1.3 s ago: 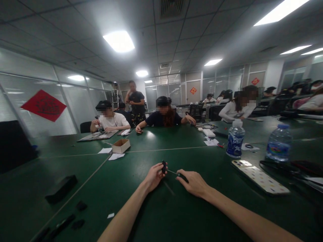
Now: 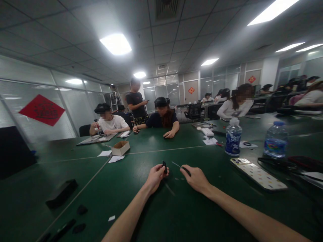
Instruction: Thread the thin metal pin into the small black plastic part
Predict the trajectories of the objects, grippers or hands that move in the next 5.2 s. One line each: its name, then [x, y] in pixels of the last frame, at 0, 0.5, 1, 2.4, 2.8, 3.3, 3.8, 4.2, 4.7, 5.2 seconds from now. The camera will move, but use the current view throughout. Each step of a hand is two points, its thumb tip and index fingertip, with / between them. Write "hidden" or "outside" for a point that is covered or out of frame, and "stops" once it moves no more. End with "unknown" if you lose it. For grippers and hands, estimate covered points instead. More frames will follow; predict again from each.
black-handled precision screwdriver: [184, 169] [180, 175] [180, 175] [179, 175] [179, 175] [180, 174] [180, 175] [179, 174] [180, 173] [181, 171]
right hand: [181, 170]/[179, 170] [178, 177]/[177, 178] [178, 176]/[178, 177] [177, 176]/[176, 176] [178, 176]/[177, 175] [178, 175]/[178, 174] [178, 176]/[177, 174] [178, 175]/[177, 173] [179, 175]/[178, 173] [180, 171]/[179, 172]

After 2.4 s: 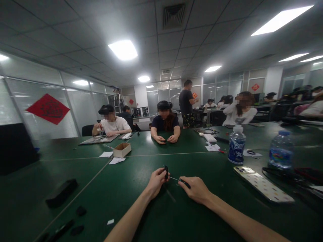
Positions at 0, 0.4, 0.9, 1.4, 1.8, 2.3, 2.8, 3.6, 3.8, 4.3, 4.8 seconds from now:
left hand: [167, 170]/[168, 170] [168, 170]/[169, 170] [168, 170]/[168, 170] [169, 171]/[169, 170] [168, 170]/[169, 170] [168, 170]/[169, 170] [166, 169]/[165, 166] [170, 174]/[171, 171] [170, 172]/[170, 176] [169, 172]/[168, 178] [170, 171]/[167, 179]

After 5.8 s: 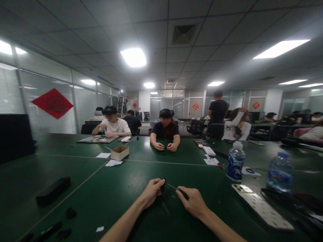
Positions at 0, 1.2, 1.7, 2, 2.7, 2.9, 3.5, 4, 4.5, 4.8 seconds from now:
right hand: [177, 191]/[176, 195] [177, 195]/[174, 194] [176, 193]/[175, 192] [180, 187]/[178, 187] [176, 194]/[174, 193] [177, 191]/[176, 190] [176, 194]/[175, 195] [176, 193]/[175, 193] stops

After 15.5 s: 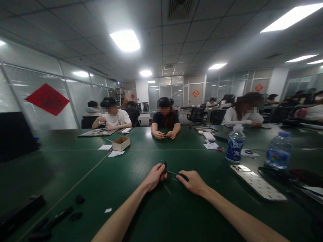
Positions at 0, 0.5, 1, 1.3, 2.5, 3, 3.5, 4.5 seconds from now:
black-handled precision screwdriver: [180, 175] [182, 170] [180, 175] [180, 175] [180, 175] [187, 165] [180, 175] [180, 174]
right hand: [177, 176]/[177, 178] [179, 171]/[178, 173] [177, 176]/[177, 178] [177, 176]/[177, 178] [177, 176]/[177, 177] [183, 167]/[182, 169] [177, 176]/[177, 178] [177, 174]/[177, 177]

